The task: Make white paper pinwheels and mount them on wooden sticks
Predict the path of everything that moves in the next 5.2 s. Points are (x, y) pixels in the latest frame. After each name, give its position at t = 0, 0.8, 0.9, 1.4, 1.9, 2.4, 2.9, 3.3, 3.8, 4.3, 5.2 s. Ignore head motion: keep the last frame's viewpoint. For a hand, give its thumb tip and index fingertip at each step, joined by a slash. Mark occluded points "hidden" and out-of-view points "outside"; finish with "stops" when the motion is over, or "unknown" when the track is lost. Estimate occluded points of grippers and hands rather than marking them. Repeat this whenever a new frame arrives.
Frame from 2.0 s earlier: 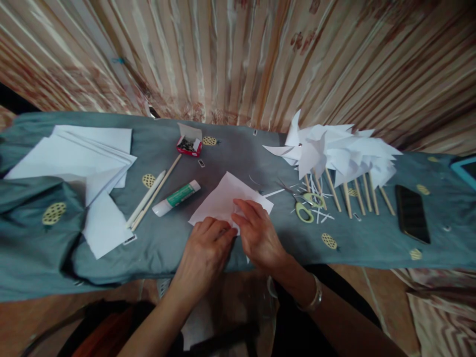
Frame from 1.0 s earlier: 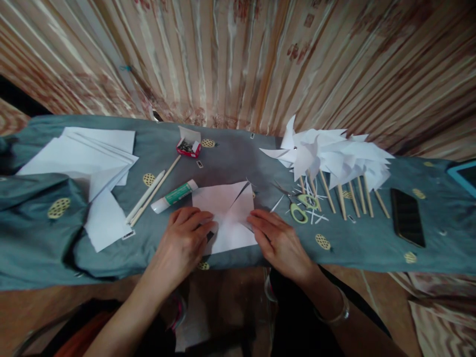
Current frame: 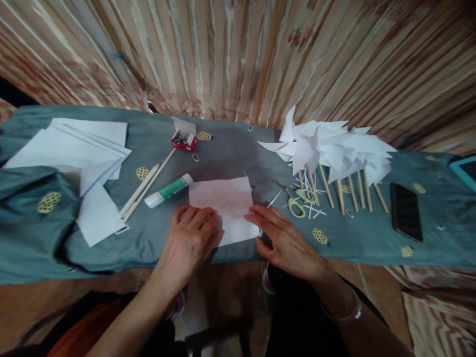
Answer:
right hand: (260, 237)/(244, 218) (255, 238)/(242, 231) (252, 235)/(241, 230) (233, 218)/(230, 219) (227, 212)/(227, 215) stops

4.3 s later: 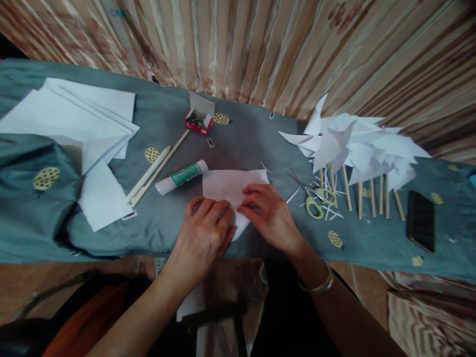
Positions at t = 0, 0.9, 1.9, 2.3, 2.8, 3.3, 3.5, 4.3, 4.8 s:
left hand: (232, 222)/(234, 215) (235, 217)/(241, 207) (236, 216)/(240, 213) (237, 216)/(240, 215) (236, 217)/(241, 214) (235, 216)/(239, 216) (234, 216)/(239, 215) (247, 235)/(249, 227) (244, 232)/(250, 225)
right hand: (240, 206)/(241, 210) (243, 204)/(242, 210) (244, 207)/(236, 209) (244, 207)/(237, 206) (245, 207)/(236, 205) (245, 210)/(233, 205) (246, 214)/(234, 204) (240, 214)/(232, 208) (244, 213)/(231, 205)

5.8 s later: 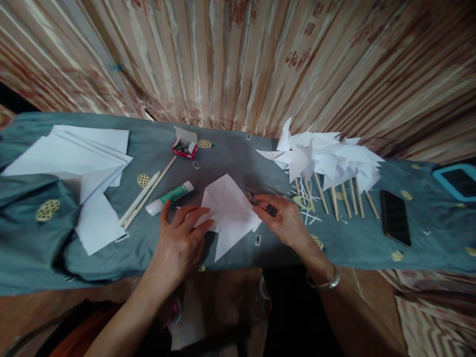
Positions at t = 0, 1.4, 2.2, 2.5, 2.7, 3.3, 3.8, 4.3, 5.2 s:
left hand: (198, 229)/(214, 224) (227, 258)/(230, 255) (225, 257)/(229, 250) (226, 257)/(234, 247) (224, 258)/(234, 246) (225, 257)/(234, 245) (226, 257)/(233, 247) (229, 253)/(234, 244) (212, 244)/(222, 234)
right hand: (255, 207)/(253, 200) (250, 244)/(246, 243) (235, 223)/(233, 228) (234, 224)/(233, 228) (234, 224)/(234, 227) (234, 223)/(233, 226) (234, 225)/(222, 224) (236, 232)/(220, 224) (258, 207)/(255, 193)

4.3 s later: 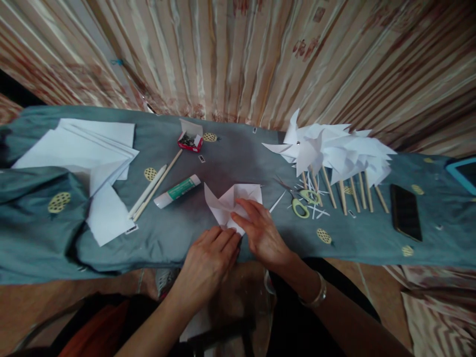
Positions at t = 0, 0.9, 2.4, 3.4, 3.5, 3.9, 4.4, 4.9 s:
white paper pinwheel sheet: (232, 211) (237, 212) (229, 201) (243, 216) (245, 218) (242, 218) (237, 219) (236, 219)
left hand: (237, 246)/(241, 236) (220, 236)/(229, 227) (231, 237)/(240, 230) (252, 255)/(258, 252) (253, 260)/(260, 257) (250, 265)/(255, 257) (243, 264)/(253, 249) (244, 263)/(251, 250)
right hand: (243, 225)/(227, 218) (265, 201)/(262, 186) (270, 209)/(264, 206) (280, 243)/(268, 228) (278, 246)/(266, 237) (265, 236)/(258, 238) (250, 225)/(247, 230) (249, 223)/(246, 229)

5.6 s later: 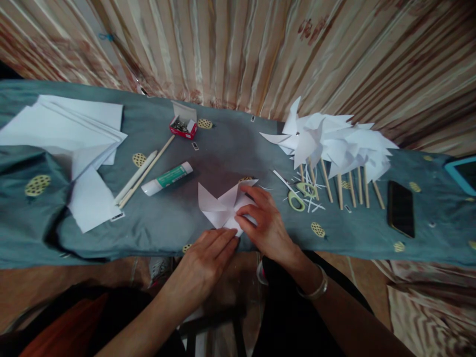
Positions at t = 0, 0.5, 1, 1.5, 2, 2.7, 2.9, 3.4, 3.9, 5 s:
left hand: (232, 255)/(240, 241) (233, 256)/(240, 241) (230, 245)/(237, 234) (201, 226)/(214, 216) (214, 224)/(231, 217) (218, 224)/(233, 220) (217, 224)/(233, 220) (218, 224)/(232, 221) (217, 225)/(232, 220) (213, 207)/(225, 200)
right hand: (239, 214)/(238, 219) (239, 216)/(232, 218) (242, 220)/(229, 219) (244, 220)/(227, 218) (243, 218)/(229, 215) (244, 215)/(232, 215) (244, 217)/(232, 215) (242, 218)/(228, 216) stops

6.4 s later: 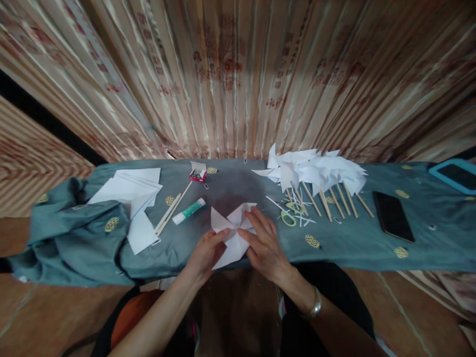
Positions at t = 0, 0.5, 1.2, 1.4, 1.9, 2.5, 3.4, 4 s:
white paper pinwheel sheet: (237, 229) (230, 231) (237, 234) (242, 237) (247, 239) (245, 235) (124, 199) (120, 200)
left hand: (235, 228)/(235, 228) (237, 233)/(235, 223) (241, 238)/(237, 227) (245, 242)/(240, 230) (249, 243)/(243, 230) (249, 239)/(245, 231) (134, 204)/(123, 197) (129, 204)/(117, 195)
right hand: (250, 239)/(237, 231) (255, 249)/(234, 232) (259, 240)/(269, 208) (251, 243)/(258, 209) (248, 242)/(250, 216) (248, 239)/(249, 222) (201, 178)/(198, 181) (194, 176)/(194, 173)

